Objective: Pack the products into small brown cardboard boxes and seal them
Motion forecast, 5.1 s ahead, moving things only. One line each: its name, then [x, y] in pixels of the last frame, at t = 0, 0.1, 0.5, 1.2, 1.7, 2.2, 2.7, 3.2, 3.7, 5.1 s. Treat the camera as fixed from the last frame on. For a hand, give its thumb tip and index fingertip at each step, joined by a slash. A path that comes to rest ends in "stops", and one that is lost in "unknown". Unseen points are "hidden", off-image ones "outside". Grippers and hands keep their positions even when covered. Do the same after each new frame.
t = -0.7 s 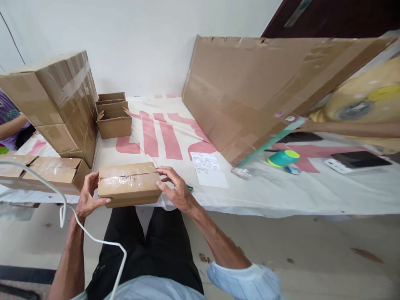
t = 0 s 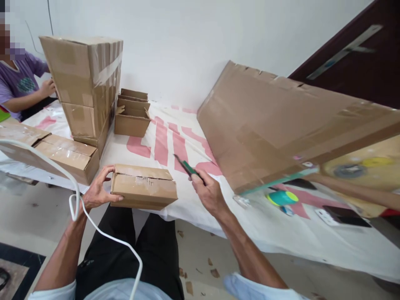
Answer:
small brown cardboard box: [143, 187] [143, 187] [143, 190] [140, 184] [139, 179] [139, 181] [141, 179] [144, 179] stops
green utility knife: [188, 167] [174, 173] [144, 171] [195, 164] hidden hidden hidden [182, 192] stops
purple tissue pack: hidden hidden hidden hidden hidden [142, 182] [142, 182] [139, 183] [139, 183] [146, 119]
left hand: [123, 197]/[119, 171] [123, 198]/[119, 171] [123, 199]/[120, 174] [120, 197]/[118, 165] [121, 197]/[116, 159] [124, 196]/[119, 160] [123, 196]/[118, 160] [124, 197]/[118, 161] [122, 198]/[117, 161] [131, 118]/[132, 111]
right hand: [191, 175]/[184, 173] [174, 175]/[169, 174] [146, 171]/[144, 176] [192, 168]/[188, 168] [171, 176]/[165, 170] [153, 195]/[150, 199] [160, 181]/[165, 182] [152, 182]/[153, 185] [150, 181]/[151, 183] [171, 114]/[154, 111]

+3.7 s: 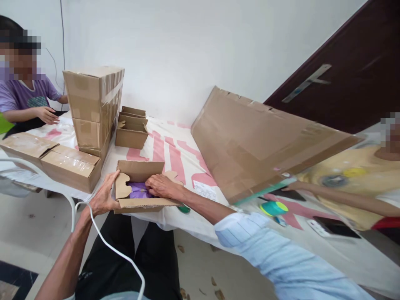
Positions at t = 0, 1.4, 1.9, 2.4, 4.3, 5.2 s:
small brown cardboard box: [143, 187] [144, 189] [144, 189] [144, 189] [137, 155] [132, 144]
purple tissue pack: [140, 191] [147, 133] [142, 146] [142, 147] [140, 134] hidden
left hand: [124, 205]/[120, 170] [134, 132]/[135, 126] [136, 146]/[135, 141] [136, 143]/[135, 143] [121, 169]/[111, 158] [136, 159]/[133, 161]
right hand: [150, 190]/[150, 192] [167, 130]/[153, 127] [149, 146]/[145, 148] [157, 150]/[150, 151] [158, 152]/[155, 152] [173, 198]/[169, 191]

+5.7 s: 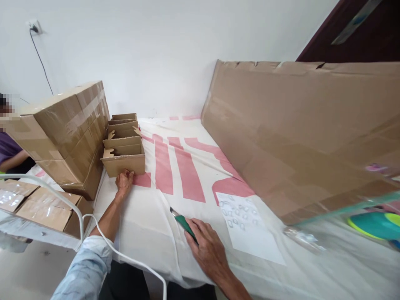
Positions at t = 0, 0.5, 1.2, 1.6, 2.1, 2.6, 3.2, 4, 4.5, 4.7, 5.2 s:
small brown cardboard box: [53, 212] [53, 212] [53, 212] [59, 219] [82, 211] stops
left hand: [132, 172]/[132, 175] [137, 187]/[138, 181] [128, 229]/[127, 216] [88, 230]/[78, 212] [58, 238]/[58, 227] [51, 240]/[52, 239] [22, 267]/[34, 266] [167, 298]/[161, 291] [106, 247]/[105, 242] [81, 251]/[82, 242] [45, 227]/[37, 217]
right hand: [187, 230]/[182, 219] [187, 231]/[183, 220] [187, 236]/[188, 228] [189, 240]/[191, 234] [190, 243]/[193, 237] [191, 243]/[193, 236] [190, 241]/[191, 234] [156, 279]/[154, 278] outside outside [193, 288]/[185, 277]

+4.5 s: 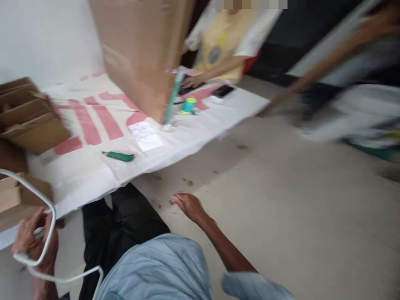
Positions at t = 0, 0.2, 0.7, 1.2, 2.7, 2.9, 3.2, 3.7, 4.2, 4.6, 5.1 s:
small brown cardboard box: [22, 200] [22, 200] [22, 200] [42, 207] [97, 182] [96, 184] [88, 185] [87, 184] [92, 182] [101, 175] [96, 175]
green utility knife: [119, 156] [119, 156] [119, 156] [111, 170] hidden hidden [121, 173] [119, 165] [108, 186] stops
left hand: [56, 211]/[51, 209] [30, 232]/[29, 225] outside [6, 230]/outside [79, 221]/[55, 195] [72, 221]/[50, 198] [68, 217]/[47, 198] [64, 213]/[47, 198] [72, 216]/[54, 194] [81, 211]/[55, 186] [89, 207]/[60, 180]
right hand: [174, 198]/[179, 208] [168, 198]/[166, 199] [126, 188]/[122, 188] [110, 172]/[108, 167] unknown

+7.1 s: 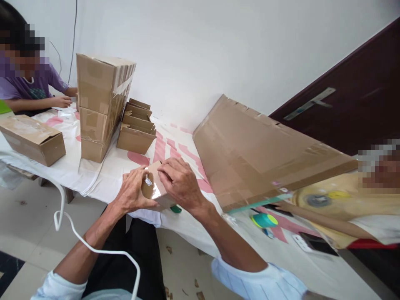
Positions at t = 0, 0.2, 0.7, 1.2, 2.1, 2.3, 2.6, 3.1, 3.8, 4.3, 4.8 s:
small brown cardboard box: [159, 186] [158, 185] [157, 185] [158, 184] [154, 186] [145, 189] [143, 189] [144, 190] [140, 189] stops
green utility knife: [176, 209] [176, 209] [176, 209] [176, 209] [176, 209] [176, 209] [176, 209] [172, 206] [145, 172] [140, 169] [141, 168]
left hand: [157, 207]/[152, 177] [158, 208]/[151, 177] [156, 203]/[151, 181] [155, 202]/[151, 180] [144, 199]/[141, 171] [137, 197]/[130, 170] [134, 199]/[124, 176] [131, 197]/[123, 176] [125, 193]/[122, 172] stops
right hand: [159, 171]/[155, 176] [162, 170]/[156, 173] [163, 170]/[158, 174] [163, 170]/[158, 174] [166, 169]/[161, 169] [160, 178]/[157, 177] [158, 182]/[157, 181] [169, 206]/[170, 204] [149, 174]/[148, 177] [145, 171]/[145, 173] [145, 170]/[146, 171]

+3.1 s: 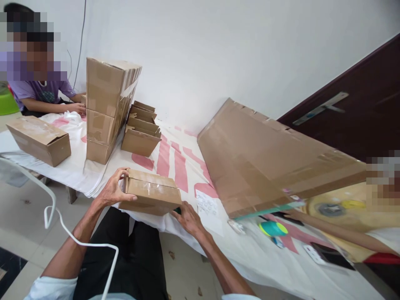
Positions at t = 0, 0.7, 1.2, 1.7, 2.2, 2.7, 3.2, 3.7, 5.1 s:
small brown cardboard box: [150, 193] [145, 192] [145, 192] [145, 191] [147, 191] [149, 191] [150, 187] [148, 184] [147, 185]
green utility knife: [177, 210] [152, 174] [147, 172] [148, 170] [150, 172] [157, 175] [206, 178] [197, 211] [197, 211]
left hand: [136, 199]/[129, 178] [131, 195]/[127, 174] [131, 195]/[127, 173] [131, 196]/[127, 173] [130, 195]/[128, 173] [131, 195]/[130, 173] [131, 193]/[131, 164] [130, 192]/[128, 156] [128, 194]/[128, 160]
right hand: [174, 209]/[175, 208] [156, 177]/[155, 179] [152, 173]/[151, 176] [152, 173]/[152, 173] [155, 173]/[154, 173] [160, 176]/[162, 178] [201, 180]/[200, 181] [182, 192]/[176, 187] [169, 187]/[166, 193]

